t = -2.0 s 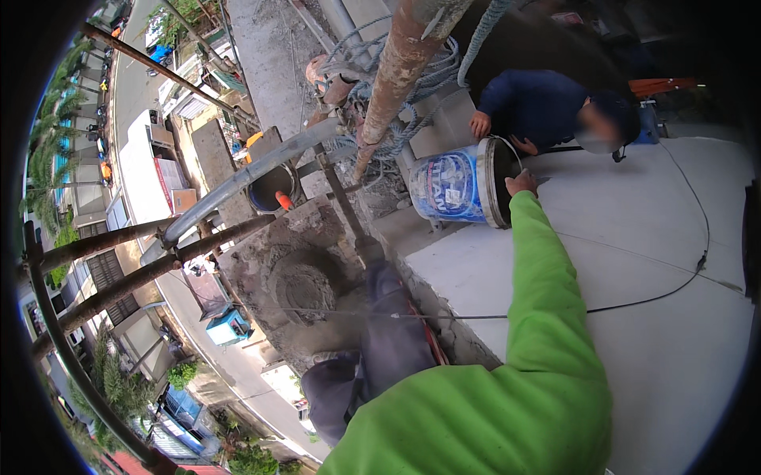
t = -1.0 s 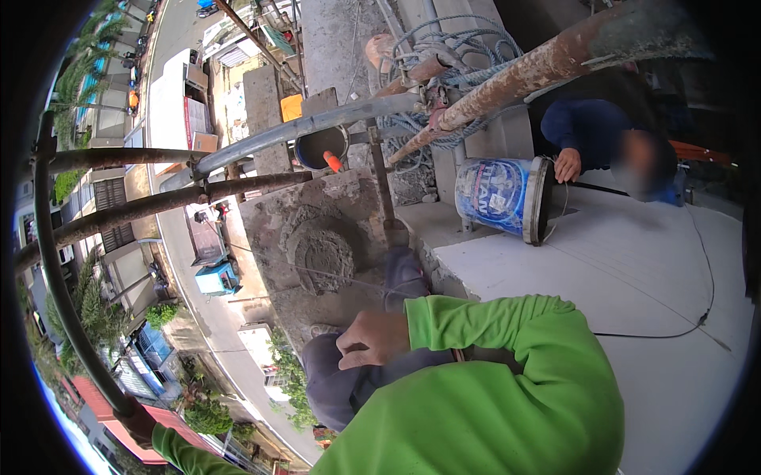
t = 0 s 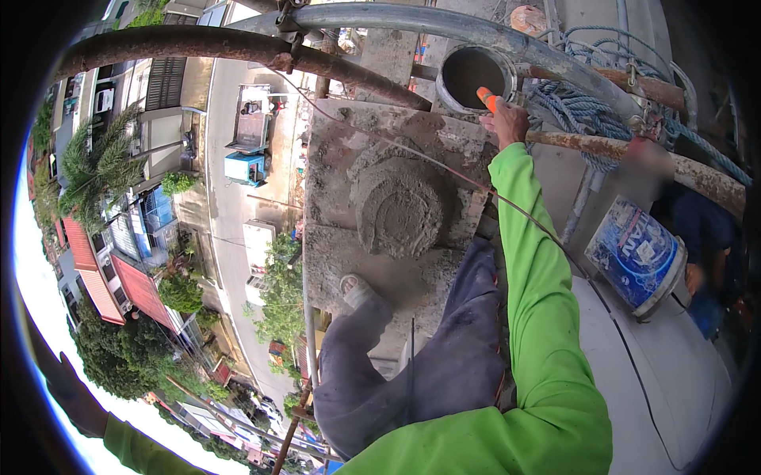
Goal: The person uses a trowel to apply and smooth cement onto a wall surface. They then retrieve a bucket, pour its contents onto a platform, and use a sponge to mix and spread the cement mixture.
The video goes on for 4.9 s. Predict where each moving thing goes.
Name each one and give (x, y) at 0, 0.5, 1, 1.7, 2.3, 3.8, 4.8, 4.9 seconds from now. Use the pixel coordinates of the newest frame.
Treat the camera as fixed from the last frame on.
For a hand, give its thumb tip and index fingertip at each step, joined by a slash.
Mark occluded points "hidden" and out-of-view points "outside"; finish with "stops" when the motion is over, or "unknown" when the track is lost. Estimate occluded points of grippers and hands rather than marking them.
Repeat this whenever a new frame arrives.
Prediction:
orange-handled trowel: (485, 96) (506, 102) (517, 182) (494, 193) (493, 196) (441, 222) (417, 231) (411, 226)
yellow sponge: hidden hidden hidden hidden hidden (394, 235) (376, 249) (377, 247)
right hand: (497, 98)/(493, 108) (539, 141)/(528, 138) (488, 244)/(491, 227) (472, 255)/(477, 238) (471, 256)/(476, 240) (461, 272)/(468, 258) (434, 281)/(439, 265) (422, 269)/(428, 255)

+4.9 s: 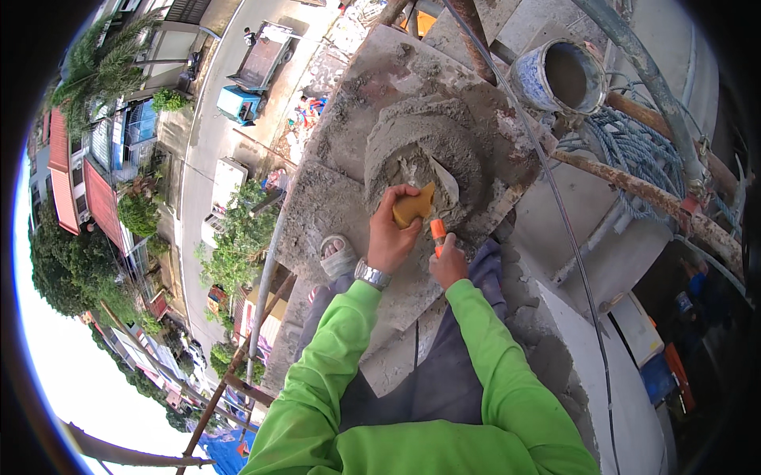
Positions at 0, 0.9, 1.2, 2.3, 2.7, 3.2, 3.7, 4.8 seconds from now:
orange-handled trowel: (441, 199) (480, 181) (465, 195) (437, 196) (429, 217) (510, 226) (468, 225) (449, 167)
yellow sponge: (414, 207) (439, 197) (448, 198) (414, 188) (413, 188) (411, 189) (409, 187) (420, 179)
left hand: (419, 219)/(416, 194) (440, 212)/(440, 186) (445, 210)/(447, 187) (422, 199)/(416, 178) (420, 199)/(414, 178) (415, 201)/(411, 180) (415, 196)/(411, 176) (429, 189)/(417, 170)
right hand: (436, 252)/(447, 239) (473, 245)/(483, 230) (466, 248)/(471, 238) (432, 238)/(446, 228) (428, 251)/(439, 239) (499, 268)/(502, 269) (460, 257)/(467, 260) (448, 231)/(459, 219)

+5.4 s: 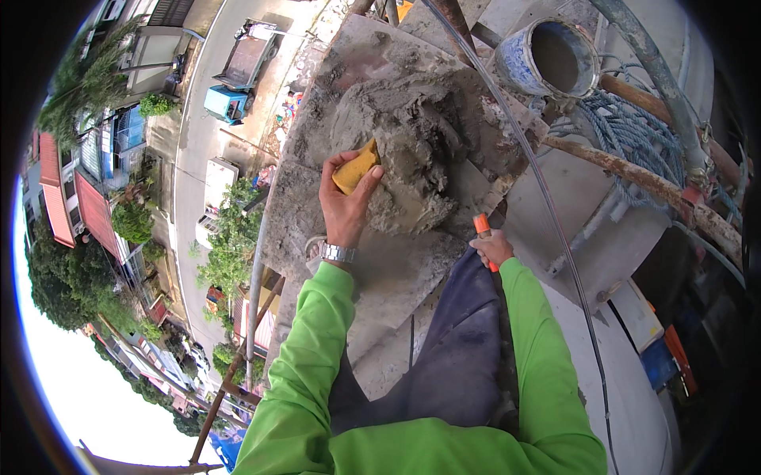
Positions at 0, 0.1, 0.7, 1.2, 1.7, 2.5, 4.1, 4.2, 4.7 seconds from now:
orange-handled trowel: (474, 202) (444, 189) (472, 125) (458, 125) (437, 172) (460, 230) (415, 211) (419, 217) (440, 214)
yellow sponge: (356, 169) (354, 172) (336, 174) (344, 171) (346, 173) (349, 176) (309, 173) (304, 177) (300, 178)
left hand: (379, 169)/(358, 158) (376, 170)/(355, 159) (357, 170)/(337, 161) (363, 171)/(343, 157) (368, 172)/(350, 160) (369, 176)/(351, 163) (326, 171)/(309, 160) (323, 173)/(305, 163) (315, 172)/(300, 164)
right hand: (473, 243)/(481, 243) (443, 223)/(451, 223) (494, 190)/(499, 175) (483, 149)/(490, 149) (458, 202)/(463, 195) (469, 261)/(476, 260) (422, 237)/(434, 234) (426, 239)/(441, 236) (456, 230)/(461, 217)

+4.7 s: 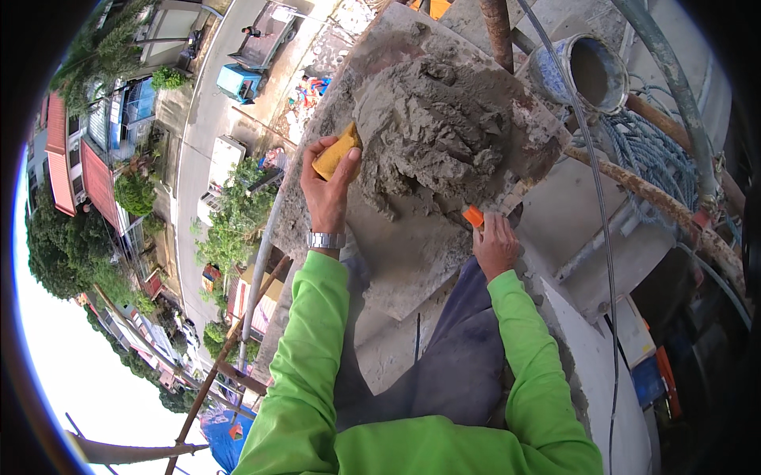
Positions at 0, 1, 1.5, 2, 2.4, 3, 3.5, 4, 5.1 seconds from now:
orange-handled trowel: (464, 208) (466, 206) (473, 222) (446, 176) (449, 168) (473, 171) (448, 179) (377, 194) (448, 159)
yellow sponge: (335, 154) (361, 155) (333, 156) (357, 161) (403, 171) (403, 155) (346, 211) (334, 204) (359, 198)
left hand: (353, 150)/(335, 140) (380, 154)/(360, 141) (350, 153)/(333, 144) (380, 161)/(355, 156) (418, 182)/(414, 163) (421, 149)/(417, 153) (339, 187)/(354, 192) (318, 189)/(334, 185) (356, 180)/(361, 178)
right hand: (478, 226)/(484, 213) (466, 226)/(476, 221) (473, 245)/(484, 234) (446, 233)/(455, 222) (453, 216)/(460, 204) (486, 216)/(491, 204) (451, 246)/(457, 231) (371, 207)/(375, 217) (457, 204)/(464, 196)

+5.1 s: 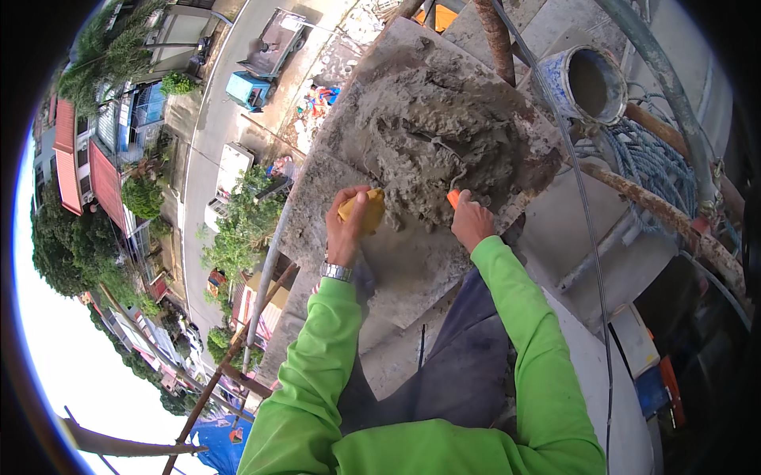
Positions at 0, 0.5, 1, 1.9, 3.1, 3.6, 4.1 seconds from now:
orange-handled trowel: (452, 172) (454, 180) (523, 112) (543, 173) (472, 224) (452, 212) (447, 218)
yellow sponge: (365, 209) (378, 206) (382, 203) (389, 204) (379, 197) (574, 107) (617, 81)
left hand: (362, 192)/(367, 190) (378, 189)/(378, 187) (387, 193)/(384, 186) (396, 193)/(392, 186) (377, 188)/(374, 180) (586, 103)/(555, 82) (482, 157)/(478, 149)
right hand: (461, 216)/(467, 208) (468, 229)/(473, 219) (539, 147)/(543, 136) (546, 207)/(549, 203) (466, 246)/(469, 242) (450, 221)/(457, 214) (452, 244)/(460, 232)

